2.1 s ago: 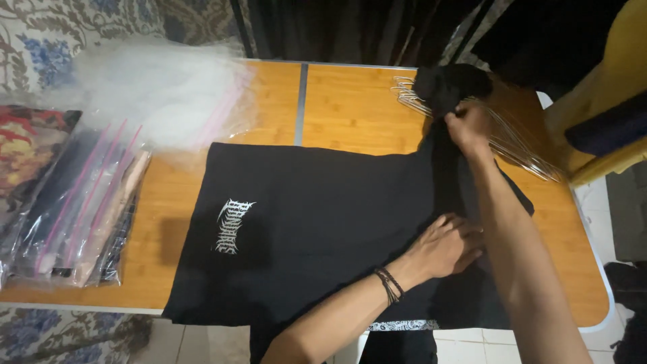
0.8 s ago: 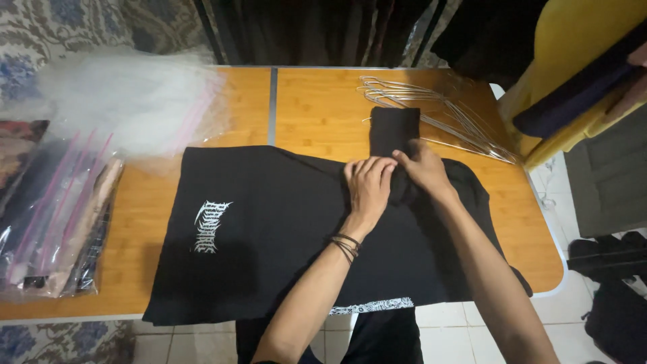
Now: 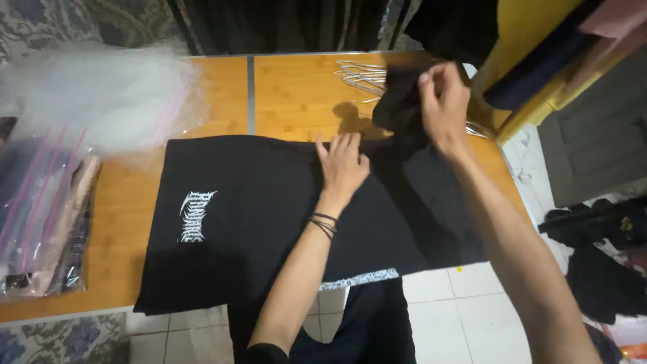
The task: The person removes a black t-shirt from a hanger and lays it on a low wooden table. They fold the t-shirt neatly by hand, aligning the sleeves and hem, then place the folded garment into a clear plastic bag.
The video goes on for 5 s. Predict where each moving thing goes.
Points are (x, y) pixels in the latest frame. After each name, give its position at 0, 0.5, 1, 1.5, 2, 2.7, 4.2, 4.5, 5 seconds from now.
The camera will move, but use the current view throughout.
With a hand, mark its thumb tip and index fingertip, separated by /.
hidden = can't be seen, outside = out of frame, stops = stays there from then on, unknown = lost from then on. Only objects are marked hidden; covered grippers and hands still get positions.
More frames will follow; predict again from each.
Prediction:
black t-shirt with white print: (308, 212) (321, 212) (312, 215) (313, 245) (317, 248) (320, 241) (324, 236) stops
left hand: (361, 158)/(353, 130) (263, 168)/(251, 145) (192, 161)/(180, 149) (173, 244)/(175, 231) (173, 281)/(175, 271) (204, 204)/(201, 201) (223, 232)/(218, 199) (223, 232)/(217, 197) (212, 198)/(205, 191)
right hand: (425, 75)/(430, 79) (443, 60)/(449, 67) (440, 72)/(445, 77) (474, 159)/(476, 163) (457, 240)/(459, 241) (439, 169)/(440, 164) (460, 164)/(462, 153) (450, 153)/(464, 154) (429, 168)/(421, 156)

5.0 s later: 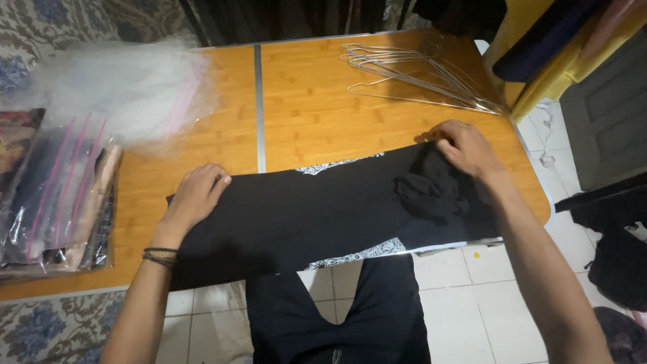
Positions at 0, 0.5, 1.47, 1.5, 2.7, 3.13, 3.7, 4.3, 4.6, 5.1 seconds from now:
left hand: (229, 181)/(223, 175) (214, 178)/(205, 179) (249, 208)/(239, 182) (252, 209)/(242, 182) (245, 194)/(237, 189) (205, 243)/(180, 228) (260, 245)/(258, 228) (226, 234)/(224, 212) (167, 208)/(168, 200) (175, 159)/(167, 149)
right hand: (438, 146)/(431, 135) (435, 148)/(442, 146) (452, 140)/(458, 142) (456, 140)/(462, 142) (422, 194)/(425, 176) (426, 176)/(426, 167) (435, 167)/(431, 157) (430, 158)/(429, 156) stops

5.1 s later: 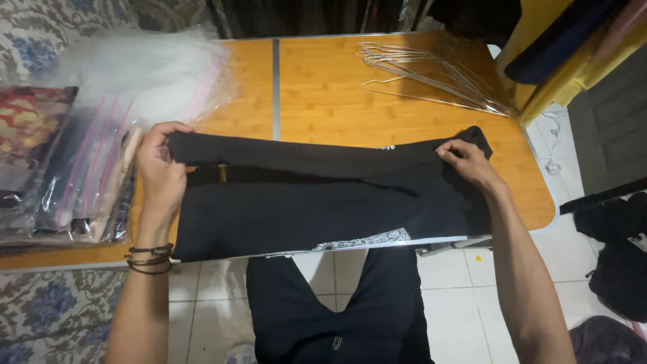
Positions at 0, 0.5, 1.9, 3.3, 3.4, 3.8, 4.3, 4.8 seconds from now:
left hand: (190, 143)/(184, 132) (206, 191)/(199, 173) (199, 191)/(203, 189) (298, 199)/(283, 173) (298, 199)/(283, 172) (294, 196)/(277, 171) (245, 183)/(224, 160) (230, 177)/(215, 158)
right hand: (439, 153)/(438, 153) (424, 157)/(430, 144) (423, 205)/(423, 197) (423, 145)/(445, 127) (426, 146)/(454, 129) (432, 144)/(471, 132) (415, 148)/(439, 125) (357, 186)/(368, 161)

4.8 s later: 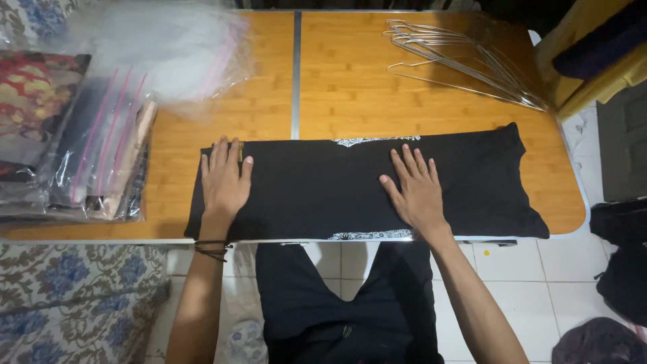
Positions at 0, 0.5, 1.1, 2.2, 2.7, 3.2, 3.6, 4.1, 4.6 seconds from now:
black t-shirt with white print: (364, 188) (363, 193) (363, 194) (406, 194) (404, 198) stops
left hand: (249, 160)/(234, 139) (229, 175)/(191, 173) (231, 176)/(201, 174) (335, 161)/(326, 150) (328, 236)/(314, 182) (302, 231)/(299, 200) (309, 237)/(307, 215) (300, 246)/(305, 231) (307, 244)/(308, 222)
right hand: (383, 178)/(395, 152) (293, 193)/(310, 159) (273, 182)/(289, 153) (348, 157)/(318, 149) (344, 146)/(318, 155) (295, 163)/(288, 164) (302, 172)/(320, 143) (302, 175)/(313, 144) (308, 162)/(313, 140)

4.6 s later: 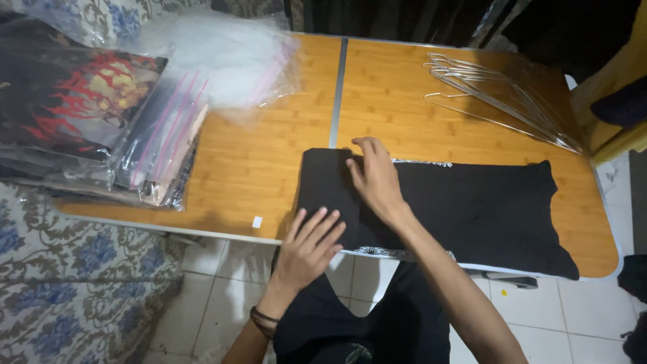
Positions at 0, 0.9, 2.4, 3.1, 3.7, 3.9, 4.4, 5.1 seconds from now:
black t-shirt with white print: (432, 212) (427, 209) (443, 201) (479, 192) (472, 197) (473, 195) (489, 195) (484, 194)
left hand: (337, 245)/(340, 224) (309, 201)/(305, 175) (325, 147)/(324, 138) (519, 133)/(504, 136) (526, 150)/(511, 146) (523, 146)/(510, 142) (477, 216)/(467, 179) (479, 244)/(489, 210)
right hand: (345, 168)/(352, 148) (323, 207)/(326, 188) (344, 214)/(351, 208) (541, 218)/(543, 218) (544, 215)/(538, 222) (546, 219)/(542, 222) (506, 184)/(519, 161) (493, 181)/(503, 157)

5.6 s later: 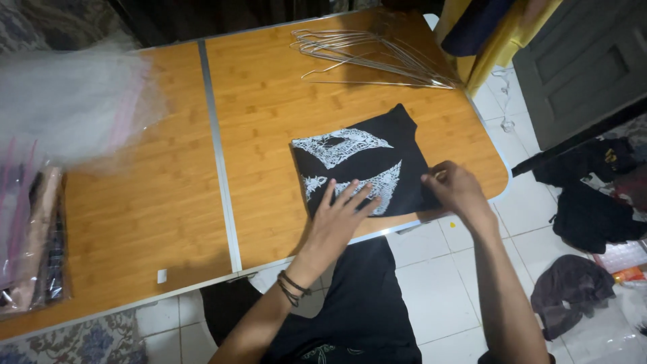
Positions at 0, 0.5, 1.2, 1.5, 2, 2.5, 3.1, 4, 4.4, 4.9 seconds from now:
black t-shirt with white print: (364, 170) (332, 161) (324, 182) (321, 190) (319, 205) (316, 238) (271, 187) (273, 190) (273, 189) (277, 183)
left hand: (349, 217)/(377, 196) (311, 211)/(319, 194) (287, 250)/(297, 242) (280, 256)/(283, 240) (276, 277)/(279, 261) (274, 282)/(265, 271) (180, 120)/(186, 114) (236, 151)/(215, 134) (156, 157)/(125, 138) (106, 156)/(104, 153)
right hand: (424, 176)/(436, 171) (396, 197)/(379, 181) (387, 233)/(376, 212) (383, 251)/(370, 226) (387, 252)/(373, 241) (375, 246)/(397, 235) (320, 98)/(327, 88) (257, 161)/(263, 135) (256, 160)/(261, 135) (170, 162)/(171, 144)

